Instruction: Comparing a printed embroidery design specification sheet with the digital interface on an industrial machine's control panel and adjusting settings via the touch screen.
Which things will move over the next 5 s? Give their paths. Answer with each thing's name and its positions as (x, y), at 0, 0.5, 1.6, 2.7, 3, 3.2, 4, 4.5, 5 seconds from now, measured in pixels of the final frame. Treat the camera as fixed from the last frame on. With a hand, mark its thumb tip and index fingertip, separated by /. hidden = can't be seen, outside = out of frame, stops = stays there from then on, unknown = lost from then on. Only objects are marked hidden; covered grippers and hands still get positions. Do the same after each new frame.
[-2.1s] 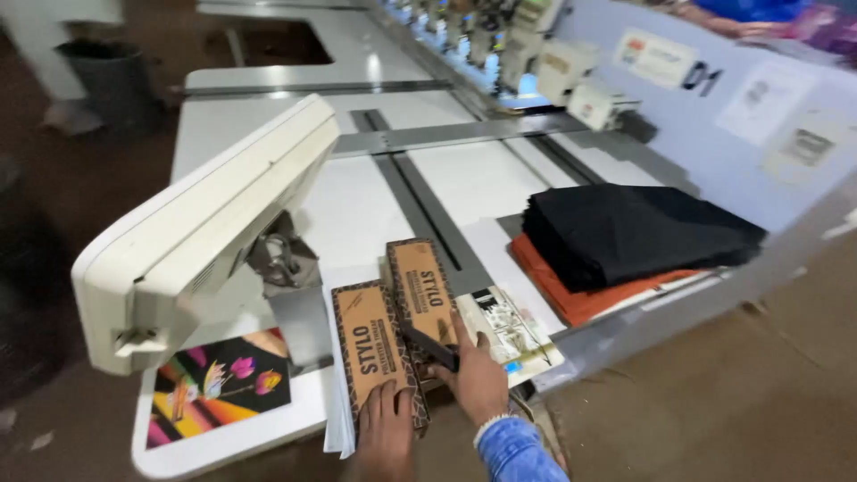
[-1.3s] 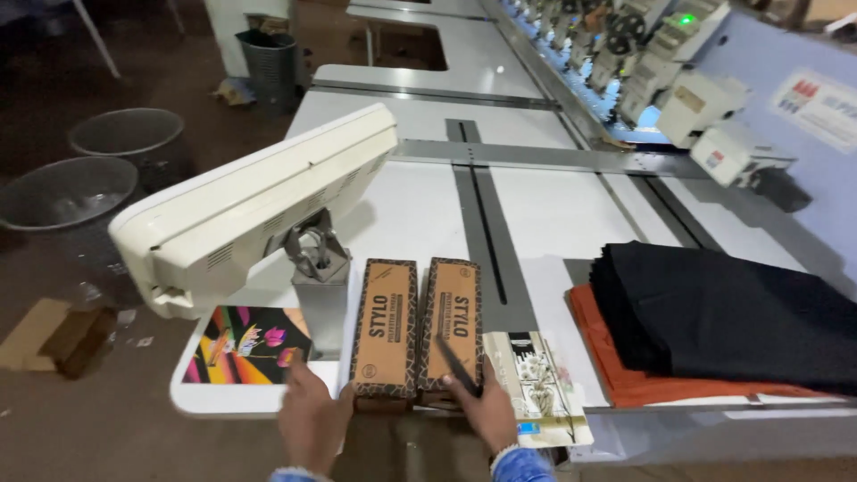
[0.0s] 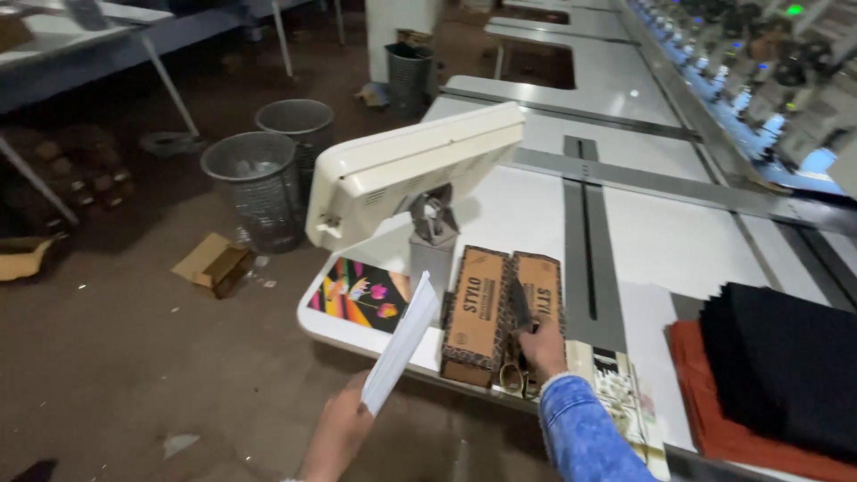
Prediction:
printed design specification sheets: (400, 343) (326, 358) (239, 228) (387, 206) (408, 213) (427, 209) (436, 189) (438, 182) (453, 205)
black scissors with brass handles: (521, 328) (495, 316) hidden hidden hidden hidden hidden hidden hidden
left hand: (356, 413)/(374, 374) (287, 439)/(308, 394) (187, 233)/(191, 244) (358, 166)/(358, 173) (387, 171)/(394, 177) (416, 173)/(420, 179) (447, 149)/(444, 162) (456, 137)/(451, 154) (458, 172)/(466, 188)
right hand: (518, 333)/(523, 319) (431, 350)/(429, 344) (242, 224)/(258, 229) (373, 218)/(384, 223) (387, 217)/(393, 224) (404, 204)/(414, 212) (412, 175)/(412, 181) (415, 164)/(420, 174) (422, 188)/(426, 194)

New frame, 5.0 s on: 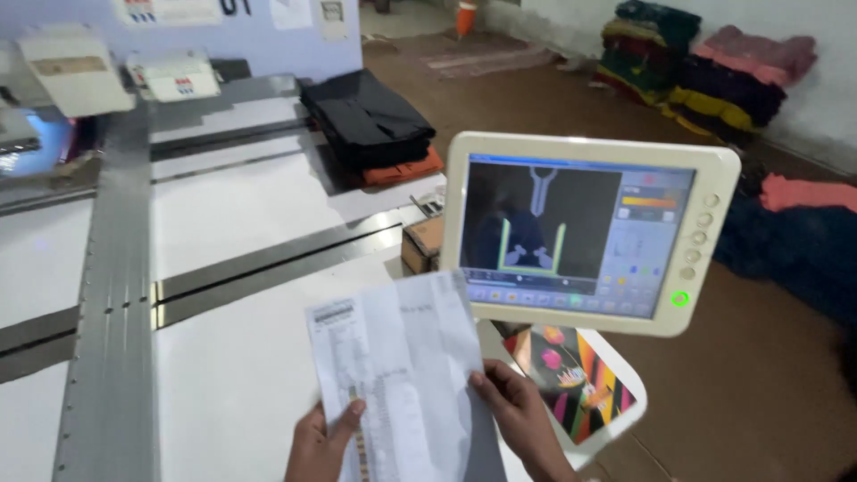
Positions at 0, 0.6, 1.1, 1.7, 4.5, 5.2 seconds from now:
printed design specification sheets: (404, 386) (357, 353) (355, 354) (348, 355) hidden hidden
left hand: (359, 401)/(358, 393) (329, 375)/(322, 381) (323, 378)/(315, 384) (315, 385)/(310, 385) unknown
right hand: (475, 376)/(466, 380) (586, 342)/(598, 314) (470, 362)/(474, 314) (439, 355)/(443, 305) (488, 341)/(497, 309) (515, 353)/(519, 306)

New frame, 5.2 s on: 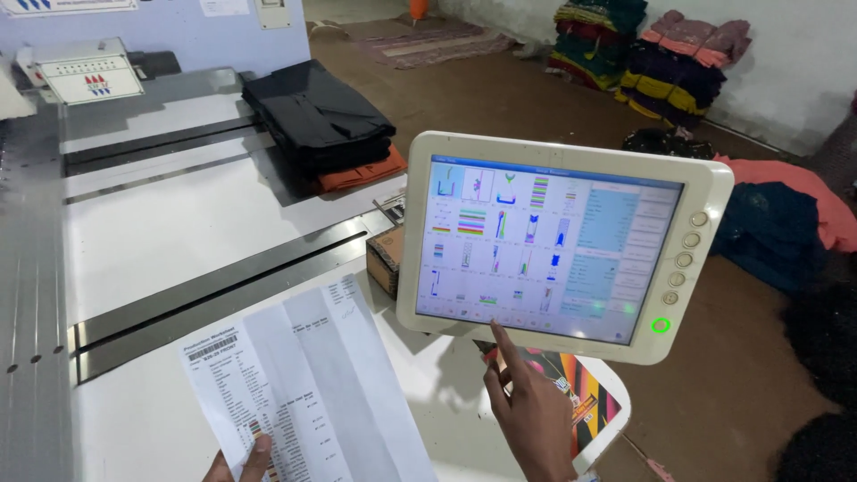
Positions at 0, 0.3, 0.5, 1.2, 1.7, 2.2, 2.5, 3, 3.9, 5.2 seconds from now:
printed design specification sheets: hidden (302, 391) (328, 389) (331, 393) (326, 403) (310, 400) (306, 399) (312, 395) (334, 387) (326, 374)
right hand: (496, 376)/(496, 323) (474, 374)/(473, 341) (416, 400)/(419, 378) (398, 390)/(393, 392) (395, 400)/(410, 416) (441, 374)/(441, 338) (429, 365)/(426, 315) (393, 379)/(394, 365) (400, 400)/(400, 408) (409, 368)/(409, 381)

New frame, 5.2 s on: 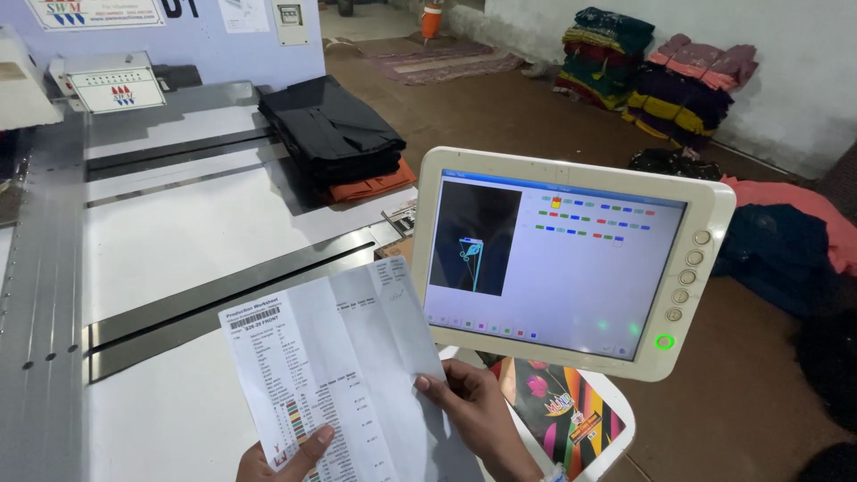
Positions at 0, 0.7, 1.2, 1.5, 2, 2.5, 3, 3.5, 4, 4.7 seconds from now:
printed design specification sheets: (337, 380) (351, 375) (360, 374) (361, 373) (354, 372) (349, 374) (347, 378) (346, 392) (347, 400) (345, 402)
left hand: (330, 429)/(322, 424) (341, 431)/(324, 425) (348, 427)/(331, 418) (351, 426)/(333, 418) (344, 424)/(324, 417) (340, 426)/(317, 426) (334, 435)/(319, 427) (321, 433)/(316, 428) (310, 424)/(317, 420) (312, 426)/(318, 421)
right hand: (419, 377)/(419, 390) (429, 379)/(427, 391) (439, 373)/(435, 386) (436, 374)/(435, 389) (426, 382)/(427, 389) (414, 389)/(413, 384) (408, 389)/(409, 388) (400, 390)/(403, 386) (403, 396)/(406, 394) (405, 401)/(404, 395)

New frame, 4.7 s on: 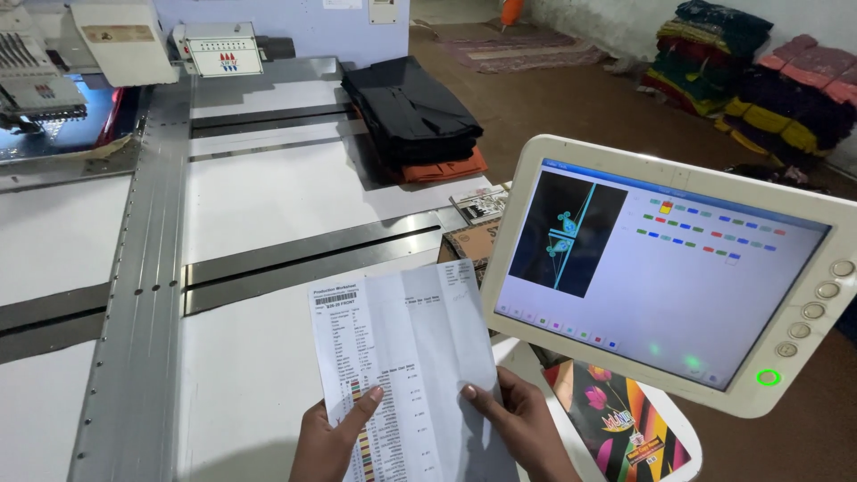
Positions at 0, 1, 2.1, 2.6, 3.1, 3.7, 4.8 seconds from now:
printed design specification sheets: (408, 375) (384, 357) (421, 348) (402, 363) (376, 364) (385, 362) (400, 367)
left hand: (378, 391)/(380, 388) (267, 390)/(279, 375) unknown
right hand: (466, 384)/(463, 379) (477, 367)/(466, 373) (473, 336)/(450, 310) (475, 336)/(459, 330) (443, 354)/(448, 357) (447, 351)/(462, 323) (446, 364)/(447, 343)

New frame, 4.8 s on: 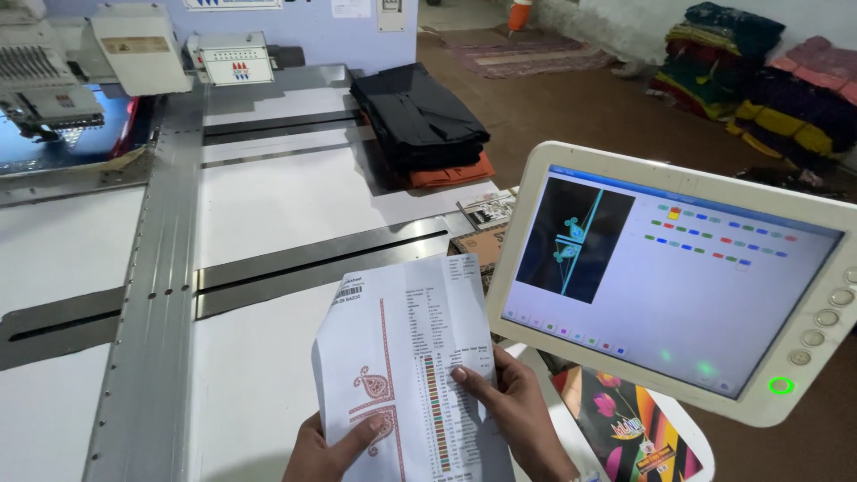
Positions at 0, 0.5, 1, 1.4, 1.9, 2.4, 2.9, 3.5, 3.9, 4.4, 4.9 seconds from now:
left hand: (380, 420)/(377, 410) (376, 414)/(369, 409) (374, 412)/(367, 405) (382, 416)/(375, 411) (398, 420)/(396, 407) (392, 421)/(393, 407) (395, 420)/(394, 407) (395, 418)/(393, 414) (393, 418)/(392, 414) (379, 411)/(376, 414) (374, 413)/(370, 413)
right hand: (453, 369)/(455, 348) (576, 388)/(574, 372) (606, 382)/(605, 349) (511, 379)/(493, 366) (479, 378)/(472, 371) (477, 383)/(471, 379) (478, 383)/(473, 378) (479, 381)/(469, 384) (483, 382)/(476, 392) (507, 381)/(511, 341) (500, 379)/(497, 340)

